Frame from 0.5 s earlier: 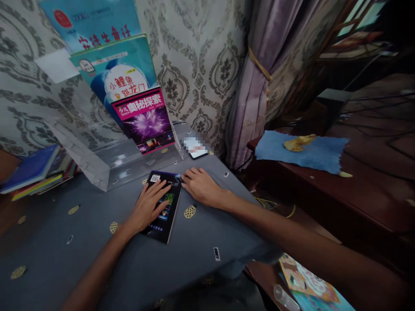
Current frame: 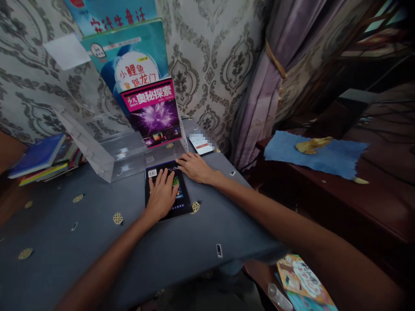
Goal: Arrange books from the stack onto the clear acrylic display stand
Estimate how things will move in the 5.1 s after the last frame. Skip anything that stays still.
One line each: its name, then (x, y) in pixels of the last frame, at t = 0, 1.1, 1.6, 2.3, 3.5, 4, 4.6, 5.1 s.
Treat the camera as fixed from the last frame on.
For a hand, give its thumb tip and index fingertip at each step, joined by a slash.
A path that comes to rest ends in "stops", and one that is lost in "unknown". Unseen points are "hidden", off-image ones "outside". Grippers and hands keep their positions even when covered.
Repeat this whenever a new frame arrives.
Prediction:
dark blue book with white Chinese title (军事体育): (167, 190) (168, 188) (167, 188) (166, 189) (166, 190) (167, 191) (165, 191) (160, 182)
left hand: (176, 184)/(175, 173) (182, 211)/(184, 205) (184, 213)/(184, 206) (179, 205)/(182, 197) (160, 181)/(156, 171) (152, 180)/(150, 170) (150, 180)/(149, 173) (141, 174)/(141, 164)
right hand: (178, 167)/(176, 162) (182, 187)/(178, 189) (184, 198)/(184, 201) (184, 213)/(175, 188) (169, 184)/(168, 171) (170, 184)/(170, 171) (171, 184)/(172, 162) (171, 176)/(170, 172)

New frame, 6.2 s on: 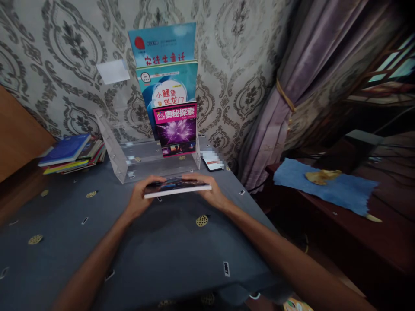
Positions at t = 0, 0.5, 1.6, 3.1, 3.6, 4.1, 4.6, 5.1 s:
dark blue book with white Chinese title (军事体育): (177, 186) (180, 201) stops
left hand: (163, 188)/(164, 183) (168, 206)/(176, 191) (150, 189)/(160, 184) (160, 186)/(160, 186) (183, 187)/(184, 179) (190, 199)/(195, 192) (195, 227)/(206, 221) (196, 230)/(205, 219)
right hand: (188, 185)/(181, 180) (187, 199)/(179, 194) (189, 196)/(177, 196) (185, 176)/(178, 174) (186, 170)/(180, 168) (186, 171)/(180, 169) (185, 174)/(180, 171) (182, 184)/(177, 178)

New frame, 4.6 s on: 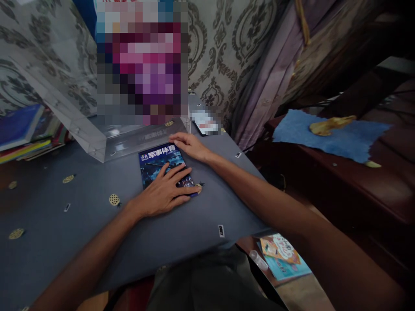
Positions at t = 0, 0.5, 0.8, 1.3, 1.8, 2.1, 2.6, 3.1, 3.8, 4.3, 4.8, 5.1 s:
dark blue book with white Chinese title (军事体育): (167, 173) (167, 175) (167, 176) (166, 178) (164, 176) (162, 170) (140, 129) (151, 141) (152, 128) (147, 65) (154, 62) (155, 79)
left hand: (188, 198)/(200, 189) (189, 200)/(198, 188) (170, 182)/(178, 180) (151, 168)/(145, 155) (146, 161)/(146, 158) (135, 155)/(138, 152) (88, 119)/(121, 129) (133, 137)/(140, 141) (138, 142)/(139, 126) (122, 92)/(111, 68) (129, 85)/(122, 60) (132, 97)/(130, 80)
right hand: (173, 142)/(167, 139) (171, 155)/(164, 148) (174, 167)/(168, 154) (171, 180)/(166, 162) (171, 174)/(171, 151) (176, 154)/(171, 151) (174, 100)/(162, 122) (172, 129)/(164, 133) (173, 115)/(168, 124) (179, 46)/(173, 61) (184, 50)/(176, 59) (181, 67)/(174, 72)

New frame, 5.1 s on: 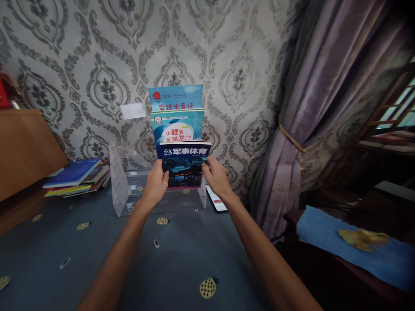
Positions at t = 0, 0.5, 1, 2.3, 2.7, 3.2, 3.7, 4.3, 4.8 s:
left hand: (166, 171)/(168, 162) (166, 175)/(164, 167) (165, 172)/(165, 170) (165, 172)/(166, 172) (165, 172)/(166, 172) (165, 172)/(166, 172) (165, 172)/(166, 172) (164, 172)/(165, 170) (165, 171)/(166, 169)

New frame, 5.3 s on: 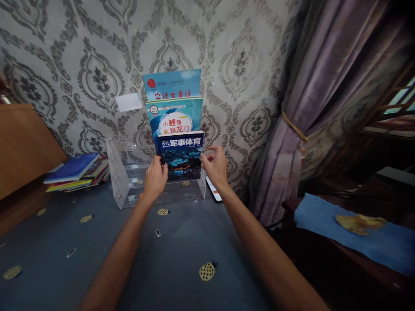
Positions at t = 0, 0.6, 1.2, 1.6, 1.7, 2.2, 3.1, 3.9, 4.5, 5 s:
left hand: (164, 164)/(164, 161) (165, 165)/(163, 160) (165, 166)/(161, 157) (165, 165)/(164, 153) (164, 165)/(166, 153) (166, 164)/(167, 150) (168, 162)/(170, 148) (165, 159)/(161, 143) (98, 153)/(88, 143) (76, 183)/(75, 172)
right hand: (202, 154)/(207, 150) (200, 154)/(206, 150) (198, 154)/(204, 149) (199, 155)/(199, 152) (199, 155)/(199, 153) (200, 155)/(199, 152) (201, 147)/(199, 153) (200, 142)/(198, 152) (137, 237)/(144, 238) (140, 237)/(145, 241)

